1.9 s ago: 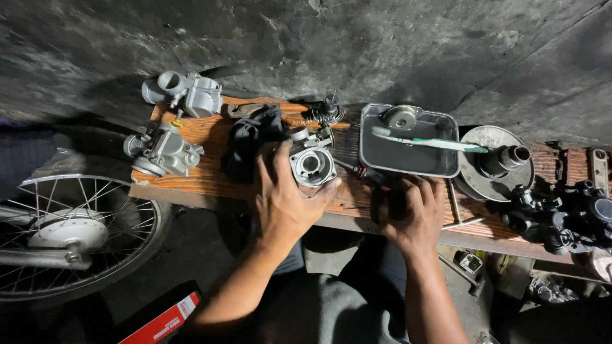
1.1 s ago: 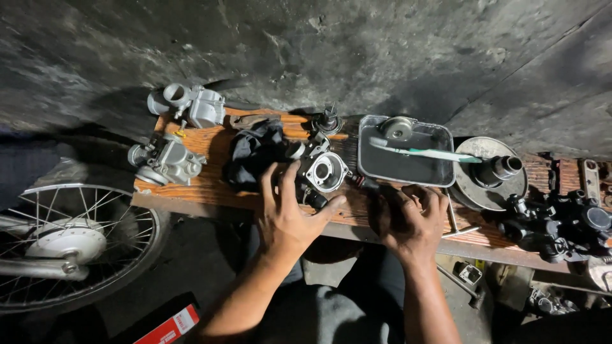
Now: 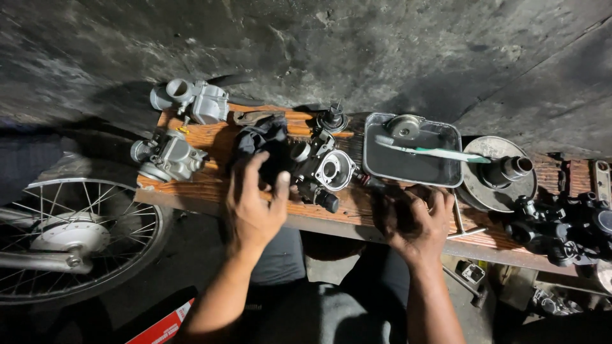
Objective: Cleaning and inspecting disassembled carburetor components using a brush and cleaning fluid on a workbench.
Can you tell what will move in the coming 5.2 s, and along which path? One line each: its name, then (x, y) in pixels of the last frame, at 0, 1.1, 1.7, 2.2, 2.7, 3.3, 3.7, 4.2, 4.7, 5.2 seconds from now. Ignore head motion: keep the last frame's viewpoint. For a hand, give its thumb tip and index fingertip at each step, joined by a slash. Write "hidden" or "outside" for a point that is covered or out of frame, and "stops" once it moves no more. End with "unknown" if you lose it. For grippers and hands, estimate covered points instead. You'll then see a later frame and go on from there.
dark cloth rag: (260, 147) (367, 149) (402, 167) (352, 158) (346, 157) (346, 172) (345, 176) (348, 178) (338, 172) (343, 169)
left hand: (284, 173)/(268, 154) (344, 165)/(341, 152) (341, 189)/(327, 129) (344, 215)/(329, 138) (343, 210)/(328, 139) (345, 208)/(335, 140) (344, 226)/(332, 142) (343, 208)/(333, 141) (341, 206)/(332, 141) (346, 220)/(332, 142)
right hand: (392, 210)/(403, 199) (401, 202)/(444, 165) (416, 167)/(426, 159) (346, 182)/(338, 164) (338, 179)/(338, 167) (359, 194)/(348, 169) (351, 203)/(354, 190) (360, 164)/(357, 161) (333, 173)/(331, 177) (345, 196)/(343, 185)

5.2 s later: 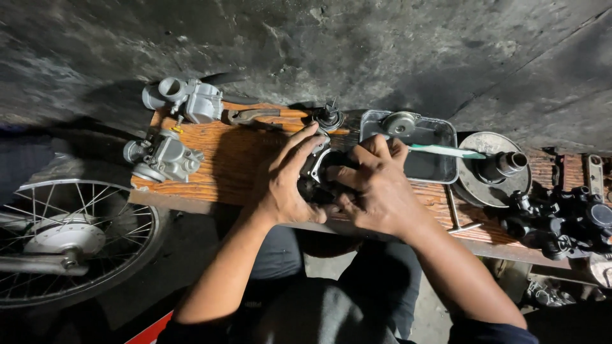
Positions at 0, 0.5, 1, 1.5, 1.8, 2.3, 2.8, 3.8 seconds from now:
dark cloth rag: (338, 167) (344, 168) (360, 158) (338, 153) (288, 147) (255, 130) (269, 134) (269, 134)
left hand: (341, 218)/(326, 141) (340, 210)/(325, 139) (338, 209)/(322, 139) (342, 183)/(316, 139) (281, 159)/(265, 138) (239, 148)/(247, 120) (265, 151)/(265, 109) (338, 114)/(329, 102)
right hand: (340, 195)/(338, 184) (350, 186)/(341, 176) (366, 175)/(362, 161) (337, 161)/(345, 131) (295, 188)/(308, 131) (389, 160)/(391, 173) (416, 143)/(427, 138) (390, 142)/(392, 140)

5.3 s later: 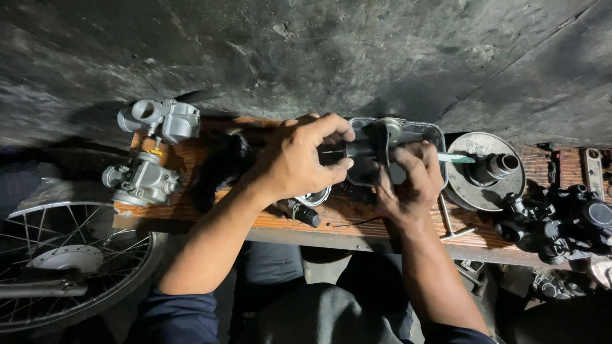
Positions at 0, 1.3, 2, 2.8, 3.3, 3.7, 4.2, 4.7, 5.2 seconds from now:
black diaphragm slide with needle: (365, 148) (359, 163) (363, 149) (360, 163) (376, 166) (374, 165) (376, 168) (366, 163) (370, 140)
left hand: (346, 164)/(351, 140) (347, 167)/(344, 167) (349, 168)/(347, 149) (350, 178)/(354, 158) (362, 196)/(359, 136) (366, 195)/(369, 144) (353, 180)/(361, 153) (363, 165)/(358, 136) (364, 150)/(360, 113)
right hand: (383, 157)/(391, 153) (342, 207)/(340, 162) (372, 200)/(377, 170) (397, 163)/(397, 152) (393, 164)/(380, 162) (376, 174)/(364, 170) (370, 176)/(364, 171) (385, 150)/(387, 143) (415, 168)/(421, 157)

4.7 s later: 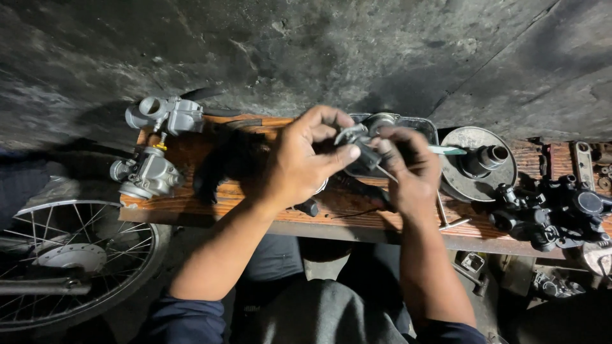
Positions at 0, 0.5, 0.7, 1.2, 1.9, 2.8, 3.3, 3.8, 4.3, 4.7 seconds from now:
black diaphragm slide with needle: (361, 147) (365, 128) (363, 124) (363, 122) (367, 130) (367, 131) (370, 135) (369, 132) (373, 139) (374, 140)
green and white toothbrush: (444, 150) (439, 142) (438, 140) (435, 135) (431, 124) (431, 134) (434, 128) (423, 145) (429, 136) (435, 131)
left hand: (358, 150)/(353, 123) (361, 138)/(356, 103) (356, 137)/(355, 101) (356, 136)/(357, 97) (361, 132)/(366, 102) (361, 136)/(369, 109) (363, 138)/(373, 111) (364, 135)/(371, 108) (363, 141)/(376, 118) (364, 141)/(375, 117)
right hand: (380, 140)/(383, 133) (411, 162)/(417, 150) (420, 165)/(424, 150) (441, 154)/(439, 155) (427, 133)/(423, 126) (422, 142)/(420, 133) (430, 140)/(427, 128) (417, 152)/(415, 143) (423, 145)/(419, 135) (423, 141)/(421, 129)

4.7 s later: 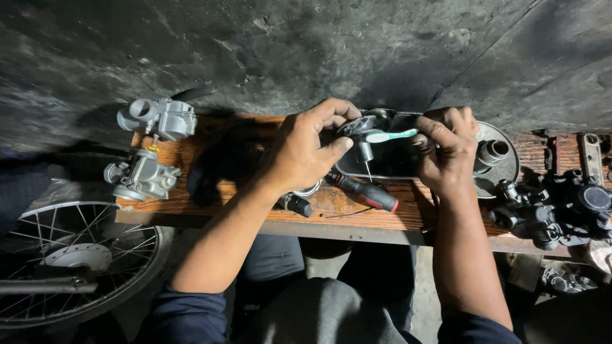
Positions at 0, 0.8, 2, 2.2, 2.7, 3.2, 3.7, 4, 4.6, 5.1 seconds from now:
black diaphragm slide with needle: (361, 139) (357, 142) (356, 141) (349, 138) (349, 132) (353, 130) (357, 129) (360, 128) (359, 127) (360, 137)
green and white toothbrush: (409, 133) (405, 129) (404, 140) (396, 149) (413, 138) (391, 163) (384, 171) (388, 172) (388, 172) (400, 142)
left hand: (351, 140)/(361, 116) (350, 145)/(360, 118) (349, 138)/(364, 113) (343, 136)/(359, 110) (339, 129)/(356, 108) (342, 128)/(356, 105) (348, 133)/(354, 105) (350, 139)/(345, 116) (351, 131)/(350, 117) (351, 136)/(360, 126)
right hand: (414, 139)/(412, 125) (408, 137)/(410, 125) (411, 146)/(412, 136) (403, 153)/(402, 142) (423, 145)/(418, 133) (378, 171)/(395, 158) (372, 160)/(376, 158) (373, 163)/(380, 159) (370, 158)/(381, 158) (406, 147)/(406, 134)

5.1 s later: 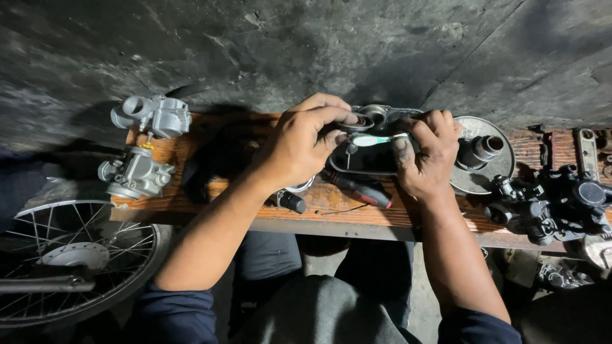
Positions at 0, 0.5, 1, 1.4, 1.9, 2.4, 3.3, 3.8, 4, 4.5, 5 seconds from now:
green and white toothbrush: (394, 138) (392, 138) (411, 132) (396, 136) (403, 149) (396, 146) (398, 141) (396, 156) (409, 143) (394, 144) (395, 158)
right hand: (400, 143)/(400, 130) (391, 140)/(398, 129) (413, 133)/(417, 126) (394, 139)/(402, 129) (401, 150)/(406, 138) (391, 149)/(396, 142) (398, 146)/(402, 134) (395, 165)/(401, 150) (408, 150)/(409, 136) (392, 149)/(399, 138) (391, 162)/(396, 154)

